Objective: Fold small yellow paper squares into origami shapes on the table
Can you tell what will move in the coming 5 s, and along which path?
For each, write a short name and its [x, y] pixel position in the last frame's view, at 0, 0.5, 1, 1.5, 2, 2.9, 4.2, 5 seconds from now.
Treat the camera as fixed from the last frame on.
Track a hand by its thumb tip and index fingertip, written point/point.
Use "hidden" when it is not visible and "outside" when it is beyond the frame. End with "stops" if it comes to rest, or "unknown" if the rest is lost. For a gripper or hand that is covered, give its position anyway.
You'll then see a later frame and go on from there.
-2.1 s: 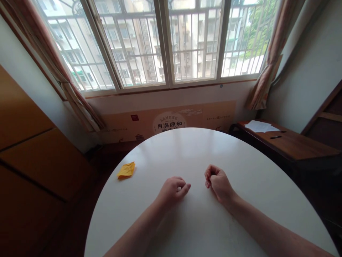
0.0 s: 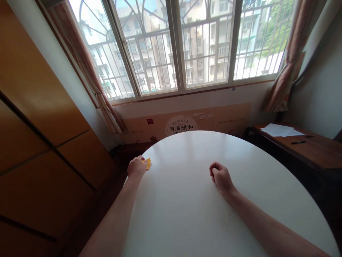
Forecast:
small yellow paper square: [148, 163] [147, 162] [147, 162] [152, 141] [204, 173] [200, 175] [202, 178] [199, 175]
left hand: [146, 161]/[146, 161] [149, 164]/[145, 166] [147, 165]/[145, 165] [151, 146]/[151, 147] [192, 176]/[196, 176] [197, 171]/[197, 171] [201, 178]/[202, 182] [192, 170]/[194, 169]
right hand: [212, 172]/[210, 170] [212, 172]/[209, 171] [212, 172]/[209, 170] [210, 172]/[206, 169] [212, 158]/[206, 167] [202, 171]/[200, 172] [202, 168]/[200, 166] [203, 171]/[200, 170]

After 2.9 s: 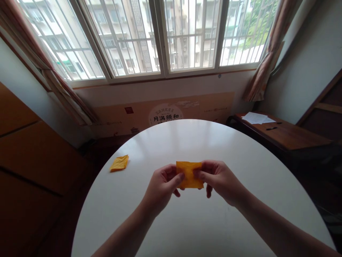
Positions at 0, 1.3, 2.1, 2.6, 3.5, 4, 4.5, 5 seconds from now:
small yellow paper square: [190, 175] [191, 180] [188, 177] [186, 176] [185, 177] [182, 171] [180, 181] [184, 176]
left hand: [186, 173]/[187, 171] [192, 182]/[193, 185] [180, 172]/[182, 170] [182, 168]/[182, 171] [179, 167]/[174, 168] [186, 173]/[190, 173] [183, 174]/[186, 179] [183, 175]/[185, 172]
right hand: [194, 172]/[190, 172] [193, 168]/[190, 164] [195, 172]/[190, 170] [192, 170]/[187, 171] [190, 174]/[192, 174] [194, 177]/[191, 181] [189, 174]/[184, 173] [189, 170]/[188, 173]

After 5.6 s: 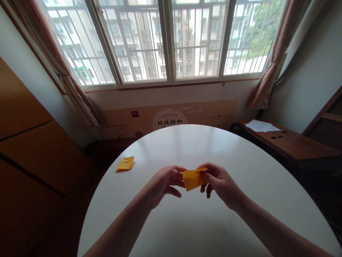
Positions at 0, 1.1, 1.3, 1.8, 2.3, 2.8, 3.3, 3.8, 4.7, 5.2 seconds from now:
small yellow paper square: [194, 178] [190, 181] [194, 184] [196, 182] [197, 187] [193, 181] [193, 182] [196, 185] [199, 191] [208, 192]
left hand: [181, 173]/[188, 174] [193, 181]/[194, 181] [196, 188]/[196, 187] [190, 173]/[191, 181] [198, 186]/[195, 186] [194, 183]/[191, 186] [194, 185]/[191, 187] [195, 182]/[194, 188] [196, 182]/[194, 185] [194, 186]/[197, 184]
right hand: [199, 174]/[196, 174] [200, 177]/[194, 167] [198, 187]/[192, 174] [197, 179]/[199, 177] [192, 179]/[194, 178] [191, 175]/[192, 176] [192, 174]/[193, 178] [194, 176]/[194, 180] [197, 183]/[196, 187] [201, 181]/[202, 190]

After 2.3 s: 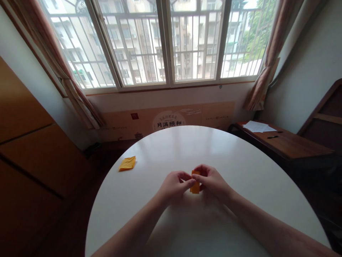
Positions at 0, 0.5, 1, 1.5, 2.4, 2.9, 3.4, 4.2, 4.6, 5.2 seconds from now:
small yellow paper square: [196, 182] [192, 177] [193, 177] [195, 180] [198, 184] [206, 184] [208, 188] [208, 186] stops
right hand: [191, 175]/[193, 174] [190, 171]/[191, 172] [191, 171]/[193, 174] [193, 171]/[193, 175] [196, 176]/[195, 181] [199, 174]/[200, 183] [198, 179]/[203, 187] [198, 179]/[207, 189] [198, 181]/[208, 190] [199, 177]/[208, 189]

